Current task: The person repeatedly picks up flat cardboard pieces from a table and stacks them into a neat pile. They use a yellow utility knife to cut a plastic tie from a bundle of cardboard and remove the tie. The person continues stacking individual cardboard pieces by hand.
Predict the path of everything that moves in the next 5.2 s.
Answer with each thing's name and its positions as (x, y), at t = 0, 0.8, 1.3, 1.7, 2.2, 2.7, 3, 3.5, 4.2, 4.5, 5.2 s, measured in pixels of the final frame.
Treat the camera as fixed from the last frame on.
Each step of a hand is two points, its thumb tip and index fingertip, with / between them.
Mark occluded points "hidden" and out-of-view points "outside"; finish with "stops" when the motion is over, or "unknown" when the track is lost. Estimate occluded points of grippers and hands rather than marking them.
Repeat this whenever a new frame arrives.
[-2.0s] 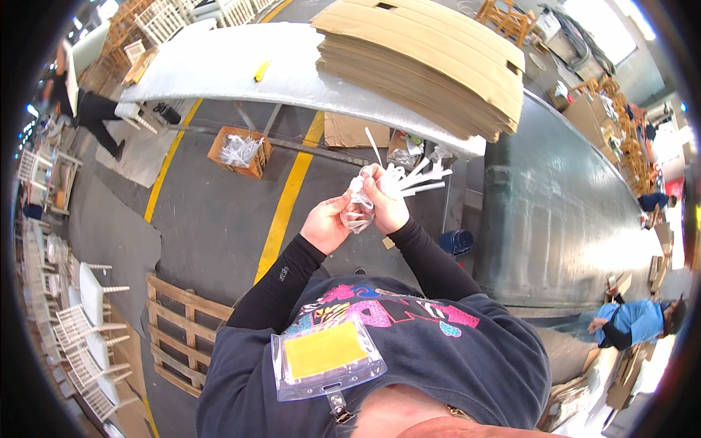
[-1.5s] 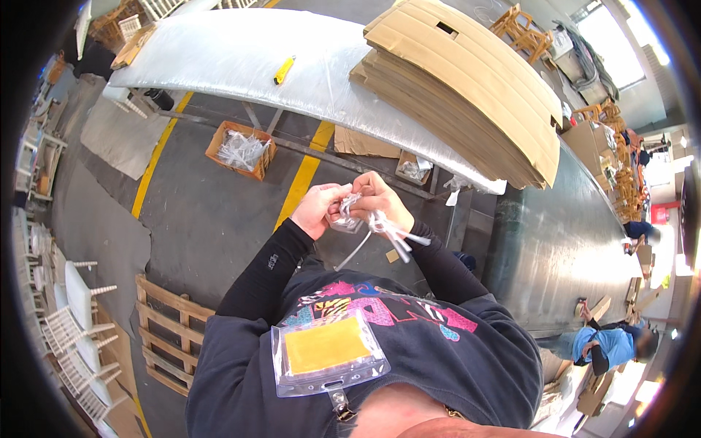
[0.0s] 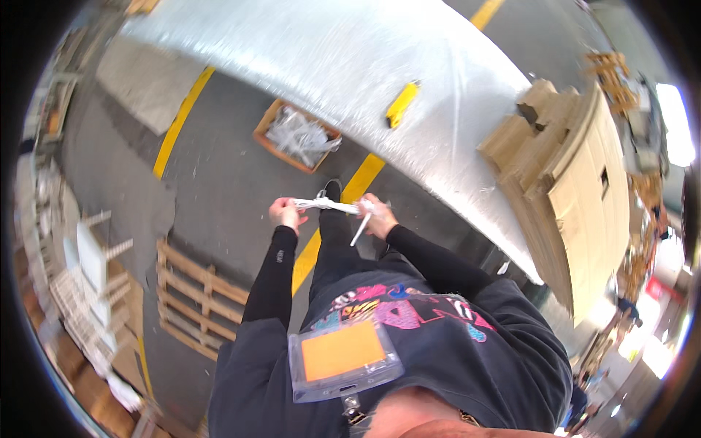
bunch of flat slotted cardboard sheets: (592, 203) (592, 203) (587, 221) (578, 201) (582, 202) (584, 206) (570, 193) (588, 229) (584, 227) (582, 227) (578, 221)
left hand: (292, 197)/(293, 197) (440, 115)/(432, 123) (581, 137)/(570, 133) (560, 131)/(554, 102) (563, 153)/(557, 119) (565, 156)/(554, 139) (568, 154)/(558, 142) (569, 265)/(607, 246) (556, 226)/(573, 221) (550, 228)/(570, 223) (556, 265)/(563, 258)
right hand: (353, 205)/(356, 205) (465, 258)/(466, 250) (591, 314)/(585, 312) (586, 291)/(582, 297) (586, 297)/(585, 299) (591, 298)/(596, 297) (577, 306)/(607, 300) (574, 304)/(592, 291) (564, 302)/(580, 291) (564, 305)/(578, 292) (607, 227)/(614, 206)

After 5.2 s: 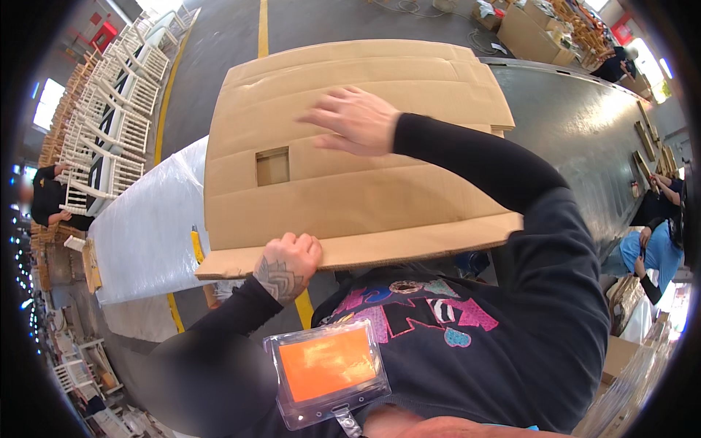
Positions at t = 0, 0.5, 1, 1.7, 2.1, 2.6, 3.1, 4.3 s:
bunch of flat slotted cardboard sheets: (356, 159) (354, 154) (352, 150) (347, 150) (349, 150) (351, 148) (359, 135) (541, 83)
left hand: (302, 263)/(310, 244) (289, 253)/(290, 234) (325, 248)/(327, 228) (289, 77)/(287, 35) (291, 78)/(293, 59) (334, 75)/(330, 55) (344, 68)/(341, 51) unknown
right hand: (316, 150)/(302, 122) (303, 160)/(281, 144) (344, 84)/(357, 58) (362, 67)/(364, 54) (380, 76)/(373, 51) (374, 76)/(369, 51) (324, 145)/(304, 135) (623, 130)/(620, 128)

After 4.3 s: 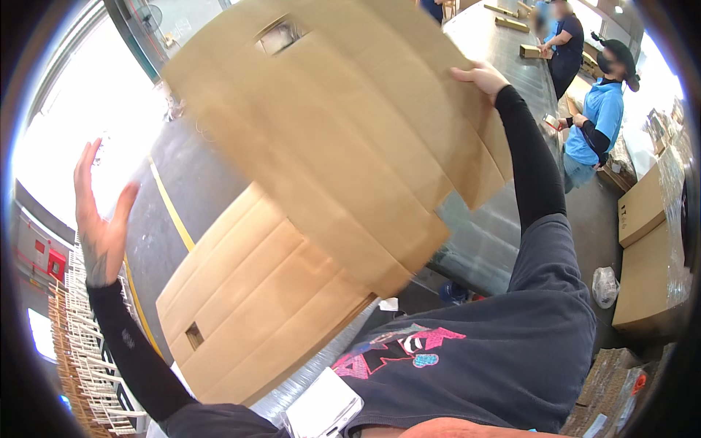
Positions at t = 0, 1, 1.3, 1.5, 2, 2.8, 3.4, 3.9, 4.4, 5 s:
bunch of flat slotted cardboard sheets: (345, 126) (478, 112) stops
bunch of flat slotted cardboard sheets: (257, 301) (257, 301) (257, 301) (247, 305) (261, 328) (275, 336) (271, 334) (248, 346) (228, 341) (234, 332)
left hand: (124, 185)/(95, 140) (268, 391)/(232, 359) (227, 392)/(200, 372) (194, 380)/(202, 373) (217, 398)/(214, 402) (270, 411)/(256, 390) (271, 404)/(271, 397) (273, 423)/(271, 415) (273, 416)/(271, 408) (194, 323)/(188, 304)
right hand: (448, 68)/(449, 66) (355, 333)/(304, 311) (338, 305)/(318, 261) (372, 223)/(382, 213) (387, 234)/(399, 216) (368, 332)/(335, 331) (363, 342)/(337, 331) (245, 353)/(225, 341) (223, 284)/(211, 254) (233, 280)/(219, 262)

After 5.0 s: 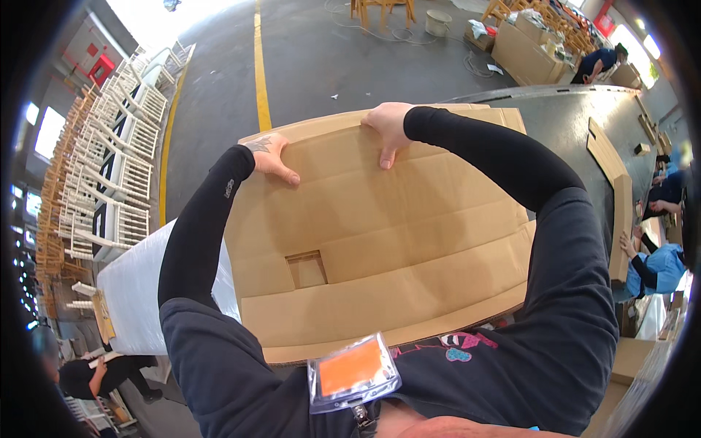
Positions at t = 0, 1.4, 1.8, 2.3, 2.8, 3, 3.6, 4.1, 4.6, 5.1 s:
bunch of flat slotted cardboard sheets: (378, 235) (430, 240) (504, 243) (612, 171) (621, 221) stops
bunch of flat slotted cardboard sheets: hidden (402, 185) (402, 185) (402, 185) (402, 185) (402, 185) (397, 204) (390, 195) (397, 201) (377, 184)
left hand: (293, 187)/(291, 156) (358, 214)/(361, 201) (409, 127)/(417, 76) (381, 212)/(363, 154) (380, 258)/(348, 219) (391, 251)/(363, 214) (409, 307)/(414, 273) (232, 288)/(219, 282) (236, 283)/(238, 276) (244, 269)/(241, 270)
right hand: (388, 168)/(372, 136) (367, 246)/(353, 229) (549, 158)/(557, 122) (622, 203)/(619, 206) (531, 209)/(537, 187) (476, 252)/(486, 219) (477, 249)/(487, 220) (542, 224)/(547, 212) (516, 246)/(526, 228) (504, 220)/(515, 203)

